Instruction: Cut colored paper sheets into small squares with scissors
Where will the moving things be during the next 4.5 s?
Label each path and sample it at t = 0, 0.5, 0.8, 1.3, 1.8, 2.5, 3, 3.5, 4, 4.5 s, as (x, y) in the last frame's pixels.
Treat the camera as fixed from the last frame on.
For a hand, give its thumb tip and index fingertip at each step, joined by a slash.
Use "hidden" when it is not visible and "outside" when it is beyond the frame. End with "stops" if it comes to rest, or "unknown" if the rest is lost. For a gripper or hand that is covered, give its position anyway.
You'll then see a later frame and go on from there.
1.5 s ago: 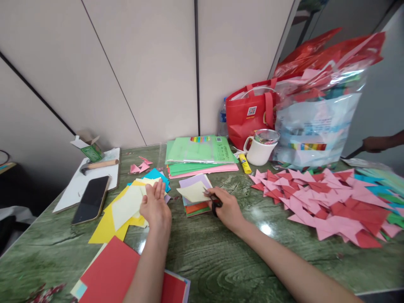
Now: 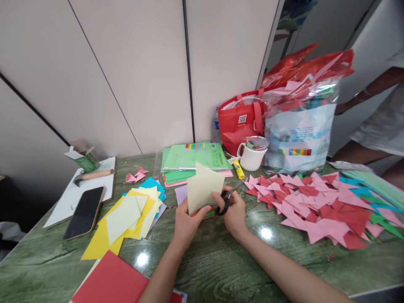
black-handled scissors: (226, 199) (229, 200) (226, 203) (230, 192) (229, 193) (230, 192) (232, 191) (229, 191) (200, 226) (199, 228)
creased cream paper sheet: (205, 189) (199, 191) (202, 197) (193, 184) (191, 187) (185, 186) (184, 184) (175, 185) (174, 183) (181, 183)
left hand: (207, 205)/(202, 194) (194, 200)/(199, 192) (195, 201)/(204, 198) (174, 190)/(173, 188) (187, 194)/(180, 183) (184, 192)/(173, 183) (187, 192)/(177, 180) (180, 191)/(171, 181) (177, 189)/(172, 179) (178, 190)/(185, 183)
right hand: (216, 193)/(219, 190) (221, 186)/(205, 186) (215, 191)/(204, 192) (218, 189)/(224, 186) (218, 188)/(223, 185) (218, 189)/(223, 185) (219, 188)/(224, 183) (219, 187)/(222, 182) (191, 243)/(189, 229) (191, 245)/(190, 232)

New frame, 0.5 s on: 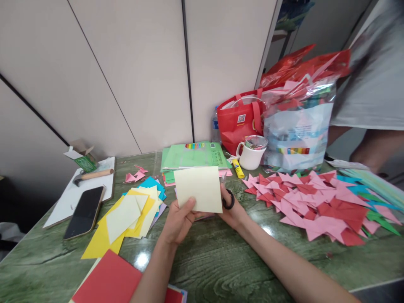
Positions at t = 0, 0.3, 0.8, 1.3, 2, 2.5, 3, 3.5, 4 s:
black-handled scissors: (228, 199) (225, 201) (230, 191) (228, 192) (229, 191) (231, 190) (228, 190) (199, 224) (199, 226)
creased cream paper sheet: (199, 189) (202, 196) (193, 184) (191, 186) (184, 185) (184, 184) (175, 184) (173, 182) (181, 182)
left hand: (194, 198)/(199, 191) (194, 200)/(204, 197) (174, 189)/(172, 188) (187, 193)/(180, 182) (183, 191)/(172, 182) (186, 191)/(177, 179) (180, 190)/(170, 180) (176, 188)/(172, 178) (178, 189)/(185, 182)
right hand: (220, 185)/(205, 185) (215, 190)/(203, 191) (217, 188)/(223, 185) (217, 187)/(222, 184) (217, 188)/(222, 184) (218, 187)/(223, 182) (218, 186)/(221, 181) (191, 242)/(189, 228) (191, 243)/(190, 231)

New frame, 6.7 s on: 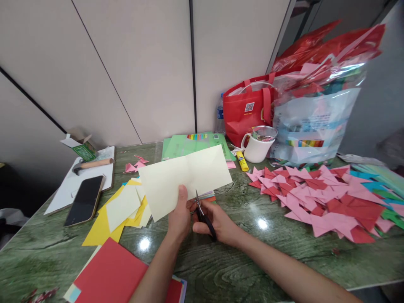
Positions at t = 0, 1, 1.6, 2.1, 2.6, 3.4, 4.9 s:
right hand: (194, 234)/(193, 216) (193, 231)/(194, 216) (192, 230)/(195, 216) (191, 231)/(193, 212) (193, 225)/(192, 211) stops

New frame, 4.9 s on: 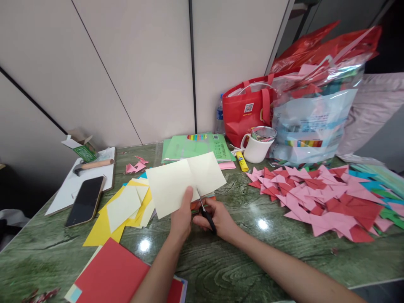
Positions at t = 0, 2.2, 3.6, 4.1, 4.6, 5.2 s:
black-handled scissors: (205, 213) (210, 213) (208, 211) (234, 189) (219, 191) (226, 192)
creased cream paper sheet: (187, 182) (195, 183) (189, 183) (184, 183) (207, 225) (197, 176)
left hand: (188, 188)/(183, 183) (194, 192)/(190, 187) (188, 189)/(182, 183) (182, 190)/(176, 177) (195, 202)/(200, 197) (217, 209)/(212, 195)
right hand: (192, 223)/(196, 211) (194, 216)/(198, 208) (193, 216)/(197, 210) (227, 180)/(227, 176) (209, 192)/(206, 188) (217, 184)/(219, 181)

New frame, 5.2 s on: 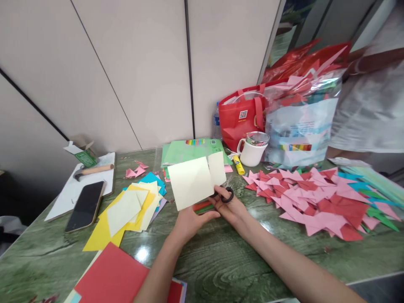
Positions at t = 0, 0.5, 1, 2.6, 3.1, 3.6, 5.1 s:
black-handled scissors: (223, 194) (208, 206) (200, 214) (205, 210) (204, 211) (205, 211) (208, 209)
creased cream paper sheet: (196, 179) (172, 177) (172, 178) (181, 181) hidden hidden (190, 182)
left hand: (215, 210)/(210, 198) (180, 184)/(180, 178) (180, 184)/(178, 177) (188, 193)/(184, 185) unknown
right hand: (215, 187)/(216, 184) (200, 208)/(197, 203) (195, 225)/(192, 217) (197, 218)/(196, 211) (197, 218)/(196, 211) (196, 218)/(196, 211) (197, 218)/(199, 207)

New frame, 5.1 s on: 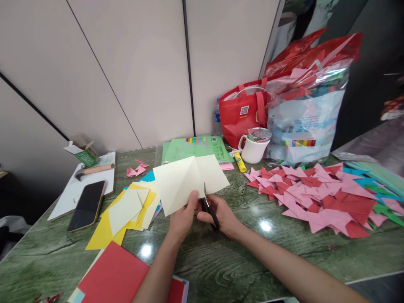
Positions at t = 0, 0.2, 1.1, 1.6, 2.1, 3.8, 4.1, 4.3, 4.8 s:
creased cream paper sheet: (190, 181) (188, 182) (188, 182) (188, 182) (188, 181) hidden hidden (195, 181) (172, 183)
right hand: (197, 217)/(200, 205) (198, 216)/(199, 206) (198, 215)/(197, 206) (197, 214)/(198, 206) (196, 212)/(200, 207) (198, 210)/(202, 205) (197, 209)/(203, 209) (198, 208)/(202, 207) (196, 211)/(199, 206)

